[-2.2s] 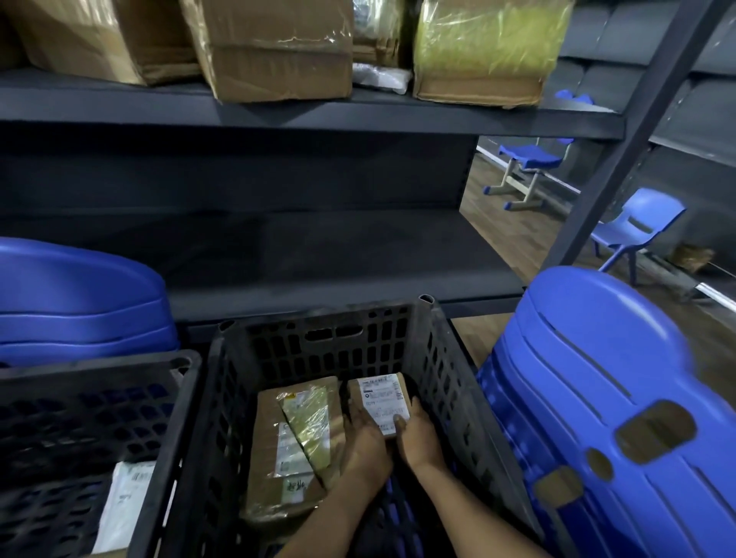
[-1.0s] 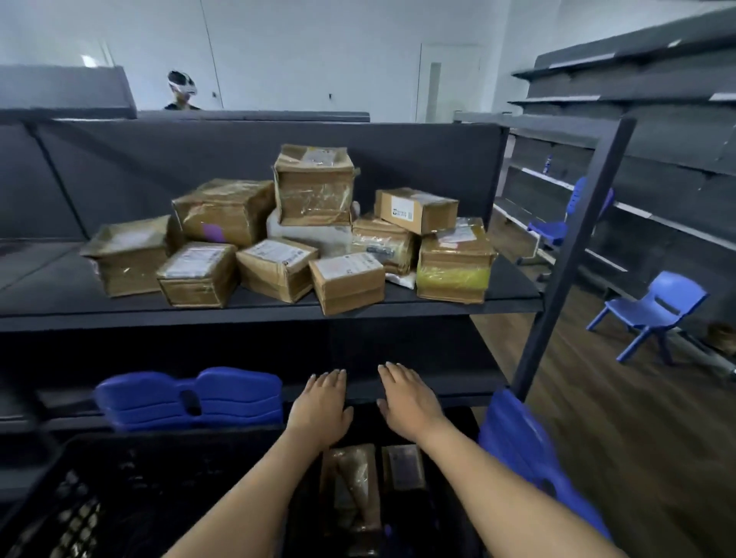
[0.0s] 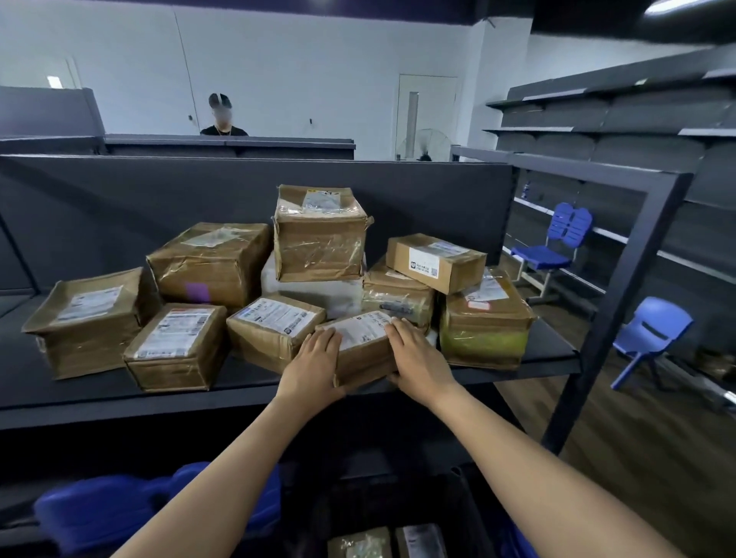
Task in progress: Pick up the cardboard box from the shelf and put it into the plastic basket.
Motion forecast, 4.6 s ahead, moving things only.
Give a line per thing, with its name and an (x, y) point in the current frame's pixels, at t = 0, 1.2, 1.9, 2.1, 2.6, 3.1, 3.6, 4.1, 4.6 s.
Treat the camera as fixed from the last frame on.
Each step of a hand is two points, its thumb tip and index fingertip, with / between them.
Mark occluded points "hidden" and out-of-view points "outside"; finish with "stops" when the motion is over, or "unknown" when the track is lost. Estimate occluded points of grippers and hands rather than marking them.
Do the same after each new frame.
cardboard box with white barcode label: (362, 347) (369, 379) (363, 425) (361, 443) (346, 483) (221, 520) outside outside outside
left hand: (356, 382)/(341, 324) (340, 343)/(343, 354) (343, 425)/(337, 427) (342, 461)/(322, 448) (320, 505)/(292, 468) (202, 544)/(200, 500) outside outside outside
right hand: (389, 370)/(388, 318) (397, 406)/(392, 347) (371, 443)/(370, 430) (371, 472)/(373, 436) (368, 497)/(374, 451) (258, 523)/(275, 478) outside outside outside

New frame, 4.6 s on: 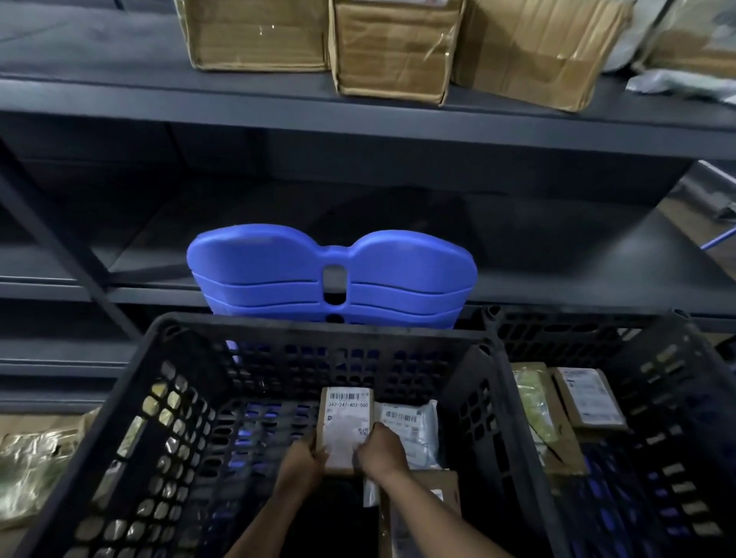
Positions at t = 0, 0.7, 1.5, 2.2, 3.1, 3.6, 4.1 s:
cardboard box with red-marked label: (393, 48) (393, 48) (393, 48) (393, 48) (390, 23) (396, 24) outside
left hand: (327, 448)/(325, 439) (322, 453)/(325, 445) (327, 378)/(316, 365) (349, 24)/outside (380, 21)/outside (380, 20)/outside outside
right hand: (359, 441)/(363, 433) (358, 449)/(359, 441) (365, 377)/(380, 337) (439, 47)/outside (417, 33)/outside (433, 13)/outside outside

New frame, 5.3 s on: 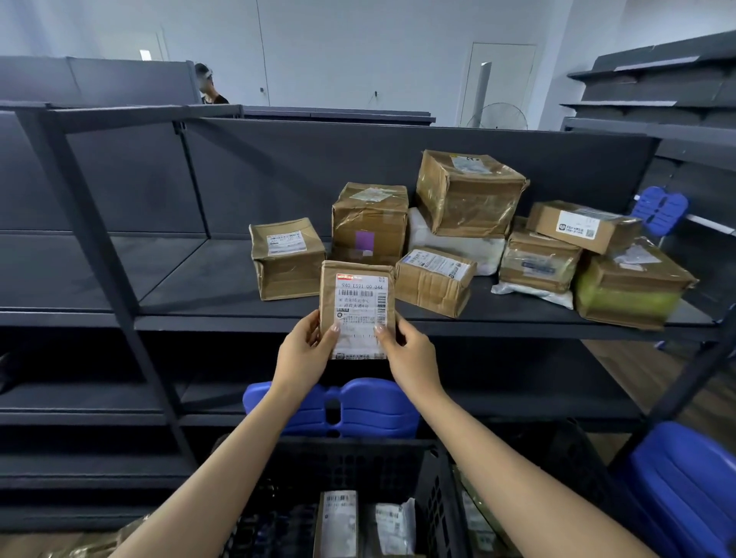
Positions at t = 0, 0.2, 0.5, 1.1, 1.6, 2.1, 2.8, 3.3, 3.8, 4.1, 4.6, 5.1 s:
cardboard box with red-marked label: (358, 309) (343, 327) (304, 370) (278, 467) (285, 512) (290, 522) (289, 524) (292, 515) stops
left hand: (337, 326)/(332, 312) (320, 339)/(319, 329) (278, 382)/(274, 374) (252, 479)/(253, 479) (267, 528)/(265, 518) (273, 537)/(271, 525) (272, 553)/(273, 508) (273, 538)/(273, 494) (265, 382)/(265, 340) (281, 342)/(279, 298) (383, 322)/(374, 279) (421, 307)/(413, 263)
right hand: (378, 325)/(381, 306) (363, 338)/(363, 325) (320, 381)/(323, 369) (287, 474)/(291, 476) (297, 519)/(301, 519) (302, 529)/(300, 533) (297, 553)/(296, 516) (294, 530)/(301, 492) (312, 390)/(328, 353) (329, 349)/(349, 312) (428, 322)/(444, 280) (450, 319)/(461, 266)

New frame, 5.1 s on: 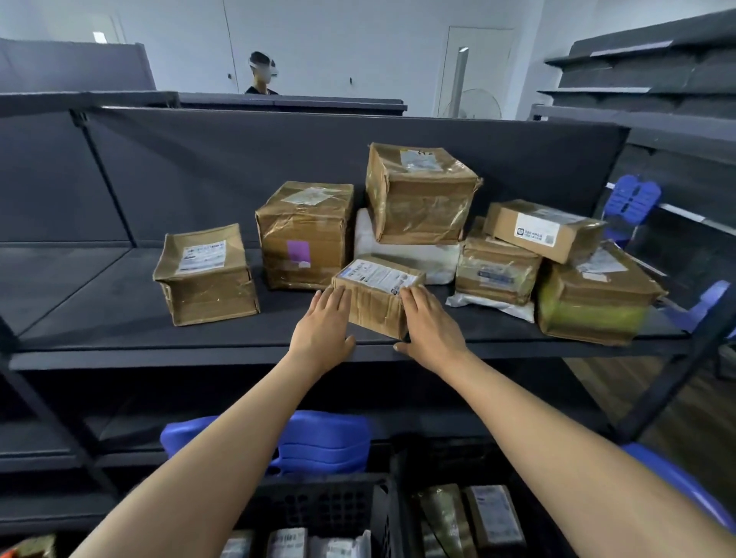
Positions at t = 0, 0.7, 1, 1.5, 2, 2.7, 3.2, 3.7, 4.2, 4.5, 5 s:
cardboard box with blue-marked label: (376, 296) (378, 291) (374, 288) (356, 283) (346, 302) (371, 314) (373, 328) (434, 367) (534, 522) outside outside
left hand: (357, 331)/(347, 279) (371, 325)/(366, 270) (364, 293)/(331, 268) (341, 275)/(340, 296) (315, 285)/(322, 288) (360, 346)/(355, 329) (350, 358)/(346, 333) (410, 398)/(407, 376) (522, 549)/(505, 532) outside outside
right hand: (392, 344)/(404, 281) (397, 333)/(391, 289) (409, 321)/(397, 298) (378, 332)/(378, 297) (386, 287)/(402, 277) (400, 320)/(403, 313) (397, 351)/(404, 325) (461, 388)/(459, 362) (565, 536)/(550, 513) outside outside

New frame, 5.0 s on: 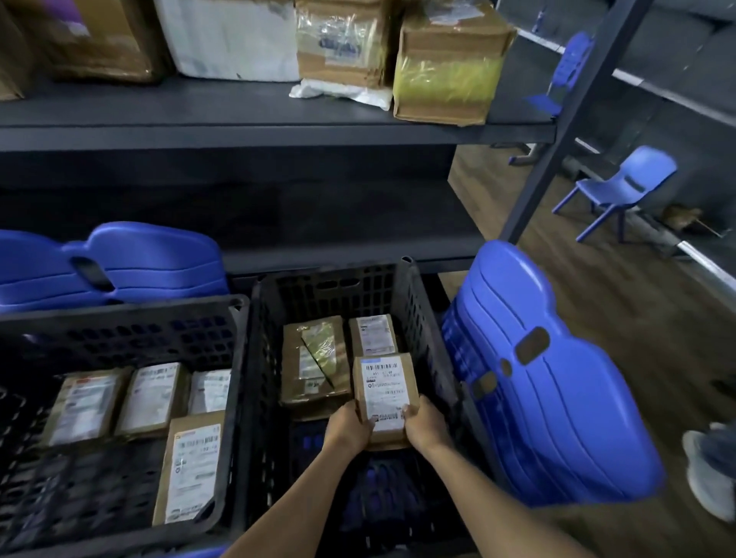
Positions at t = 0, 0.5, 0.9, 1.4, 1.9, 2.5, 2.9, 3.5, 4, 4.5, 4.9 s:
left hand: (374, 417)/(364, 407) (371, 422)/(367, 411) (372, 418)/(373, 404) (378, 413)/(366, 398) (360, 347)/(343, 331) (337, 141)/(300, 89) (341, 47)/outside outside outside outside outside
right hand: (409, 405)/(410, 403) (406, 405)/(411, 401) (403, 403)/(407, 401) (397, 392)/(405, 373) (389, 340)/(395, 306) (414, 154)/(427, 104) (422, 48)/outside outside (422, 3)/outside outside outside

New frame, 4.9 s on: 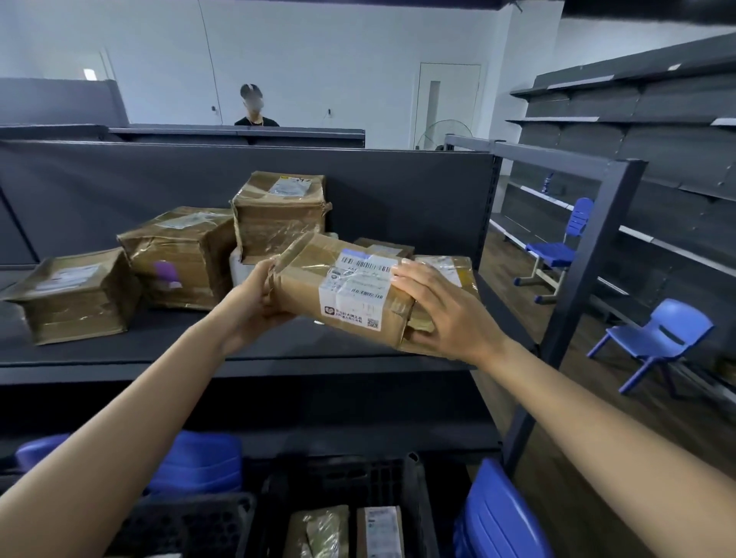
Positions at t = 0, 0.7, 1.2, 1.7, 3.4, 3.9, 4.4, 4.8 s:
flat cardboard box with wraparound label: (348, 290) (271, 380) (275, 400) (321, 443) outside outside outside outside
left hand: (280, 258)/(300, 272) (171, 400)/(195, 398) (173, 442)/(185, 414) (241, 484)/(253, 467) outside unknown
right hand: (397, 324)/(396, 271) (323, 407)/(309, 405) (324, 444)/(324, 411) (371, 479)/(385, 442) outside unknown

